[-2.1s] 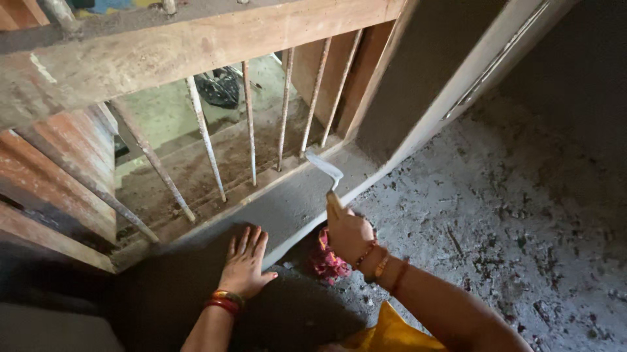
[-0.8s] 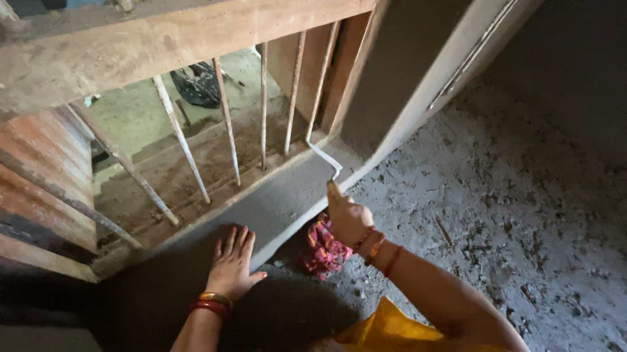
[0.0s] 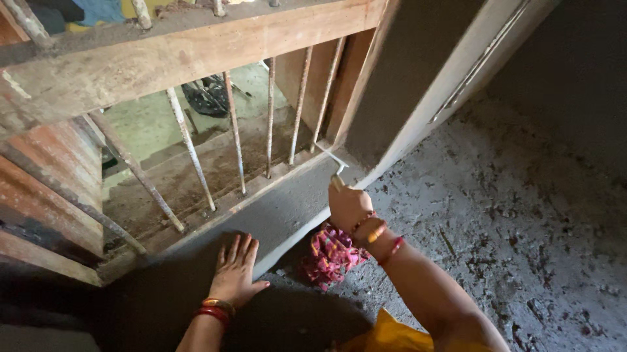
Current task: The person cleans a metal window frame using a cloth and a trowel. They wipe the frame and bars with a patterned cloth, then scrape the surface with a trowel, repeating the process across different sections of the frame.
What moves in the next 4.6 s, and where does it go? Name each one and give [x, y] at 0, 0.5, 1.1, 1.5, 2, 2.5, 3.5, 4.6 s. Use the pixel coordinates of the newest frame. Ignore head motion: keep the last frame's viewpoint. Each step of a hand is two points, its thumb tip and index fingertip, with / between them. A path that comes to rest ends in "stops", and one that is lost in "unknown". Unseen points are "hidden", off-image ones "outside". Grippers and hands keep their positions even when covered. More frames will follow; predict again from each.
metal trowel with wooden handle: [337, 163] [333, 165] [291, 184] [281, 176] [298, 163] [284, 162] [265, 197] [271, 198]
right hand: [338, 202]/[335, 180] [352, 196]/[340, 180] [304, 196]/[311, 202] [305, 202]/[299, 184] [302, 193]/[306, 186] [293, 183]/[295, 174] [294, 230]/[275, 211] [288, 225]/[283, 199]

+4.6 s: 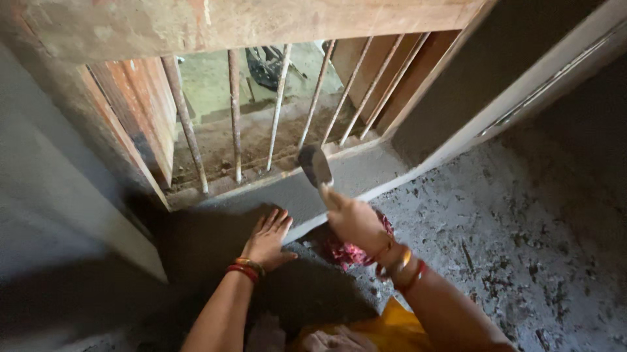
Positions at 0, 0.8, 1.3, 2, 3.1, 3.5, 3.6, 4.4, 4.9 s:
metal trowel with wooden handle: [321, 174] [317, 178] [298, 174] [285, 174] [266, 199] [268, 202] [268, 198] [270, 200] [249, 202]
left hand: [295, 257]/[289, 217] [295, 254]/[289, 218] [287, 239]/[284, 215] [274, 237]/[266, 214] [226, 206]/[221, 204] [224, 203]/[218, 200] [225, 204]/[220, 201] [219, 203]/[215, 203] [190, 204]/[186, 197]
right hand: [333, 201]/[331, 177] [332, 222]/[323, 193] [310, 226]/[304, 192] [311, 209]/[299, 191] [287, 251]/[277, 216] [298, 257]/[282, 233] [306, 258]/[288, 236] [303, 253]/[289, 239] [288, 267]/[271, 251]

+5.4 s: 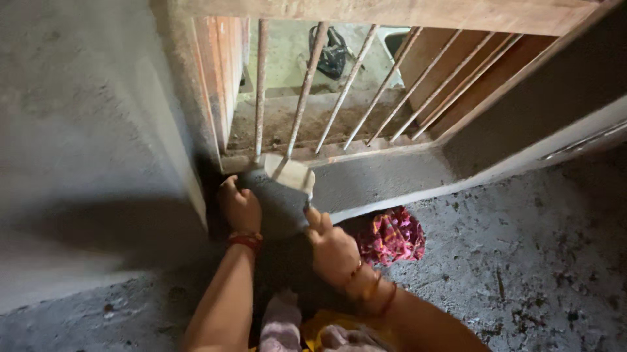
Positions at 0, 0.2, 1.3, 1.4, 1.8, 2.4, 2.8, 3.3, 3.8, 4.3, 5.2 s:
metal trowel with wooden handle: [297, 180] [289, 191] [251, 186] [249, 187] [245, 187] [247, 180] [230, 177] [231, 189] [230, 153] [233, 124] [237, 37]
left hand: [243, 190]/[235, 177] [239, 195]/[227, 179] [227, 197]/[203, 181] [230, 203]/[203, 183] [236, 202]/[225, 186] [223, 207]/[197, 186] [223, 205]/[201, 185] [227, 209]/[211, 189] [222, 209]/[202, 189] [225, 206]/[206, 187] [164, 159]/[163, 106]
right hand: [319, 247]/[307, 230] [314, 253]/[300, 233] [285, 246]/[275, 233] [284, 241]/[272, 229] [279, 255]/[270, 242] [256, 220]/[246, 216] [247, 208]/[247, 201] [238, 220]/[234, 196] [251, 221]/[250, 191] [267, 217]/[264, 180] [298, 152]/[290, 118]

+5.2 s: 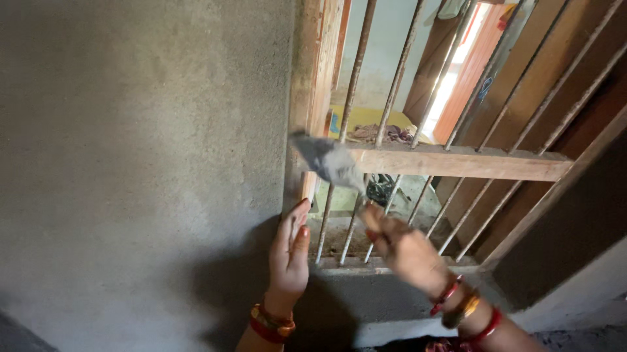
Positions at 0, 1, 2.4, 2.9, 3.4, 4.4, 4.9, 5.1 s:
metal trowel with wooden handle: [338, 169] [331, 243] [333, 266] [331, 279] [332, 277] [400, 193] [366, 222] [387, 224]
left hand: [303, 227]/[305, 201] [248, 260]/[269, 221] [248, 269]/[264, 222] [270, 265]/[276, 223] [306, 244]/[301, 231] [328, 241]/[320, 220] [340, 242]/[333, 222] [337, 243]/[331, 223]
right hand: [369, 233]/[364, 212] [365, 283]/[351, 258] [358, 298]/[348, 277] [359, 306]/[345, 286] [359, 304]/[346, 286] [418, 250]/[406, 246] [368, 263]/[369, 249] [386, 269]/[394, 249]

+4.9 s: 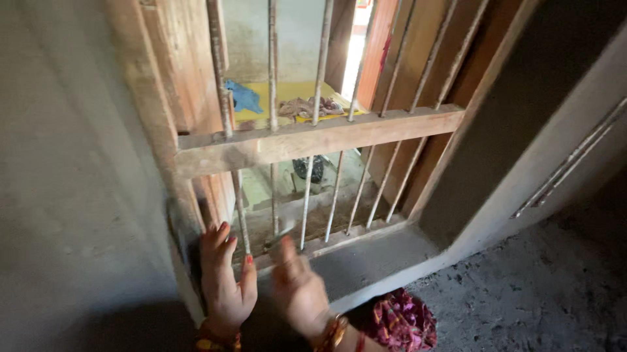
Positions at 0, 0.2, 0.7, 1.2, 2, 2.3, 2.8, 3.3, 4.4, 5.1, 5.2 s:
metal trowel with wooden handle: [282, 221] [305, 218] [293, 236] [292, 253] [310, 239] [323, 225] [302, 255] [304, 229] [319, 193] [325, 233] [325, 240]
left hand: [247, 255]/[232, 235] [244, 257]/[230, 237] [228, 258]/[216, 241] [247, 248]/[234, 227] [244, 195]/[249, 189] [239, 201]/[244, 189] [230, 202]/[245, 189] [225, 202]/[244, 188] stops
right hand: [290, 265]/[290, 248] [310, 266]/[316, 243] [329, 276]/[314, 255] [339, 282]/[318, 265] [323, 301]/[327, 264] [317, 291]/[329, 257] [311, 303]/[308, 266] [307, 293]/[310, 259] [331, 259]/[326, 231] [358, 280]/[342, 255] [360, 290]/[343, 265]

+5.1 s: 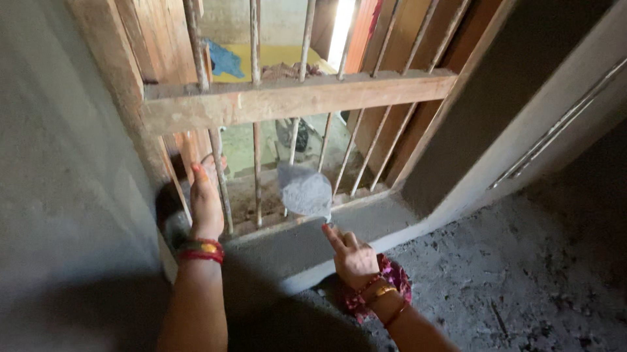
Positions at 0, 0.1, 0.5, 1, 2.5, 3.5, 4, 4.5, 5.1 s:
metal trowel with wooden handle: [309, 197] [309, 204] [317, 178] [323, 175] [338, 176] [372, 157] [375, 181] [350, 189] [363, 161]
left hand: [193, 168]/[217, 154] [192, 168]/[216, 153] [190, 169]/[214, 153] [186, 170]/[212, 153] [188, 173]/[209, 156] [200, 168]/[217, 164] [202, 164]/[216, 156] [203, 162]/[217, 156] [211, 164]/[218, 169]
right hand: [342, 243]/[326, 219] [344, 253]/[327, 228] [324, 245]/[322, 212] [343, 238]/[331, 211] [332, 237]/[335, 213] [367, 224]/[367, 195] [362, 239]/[375, 209] [340, 229]/[348, 207] [345, 224]/[357, 193]

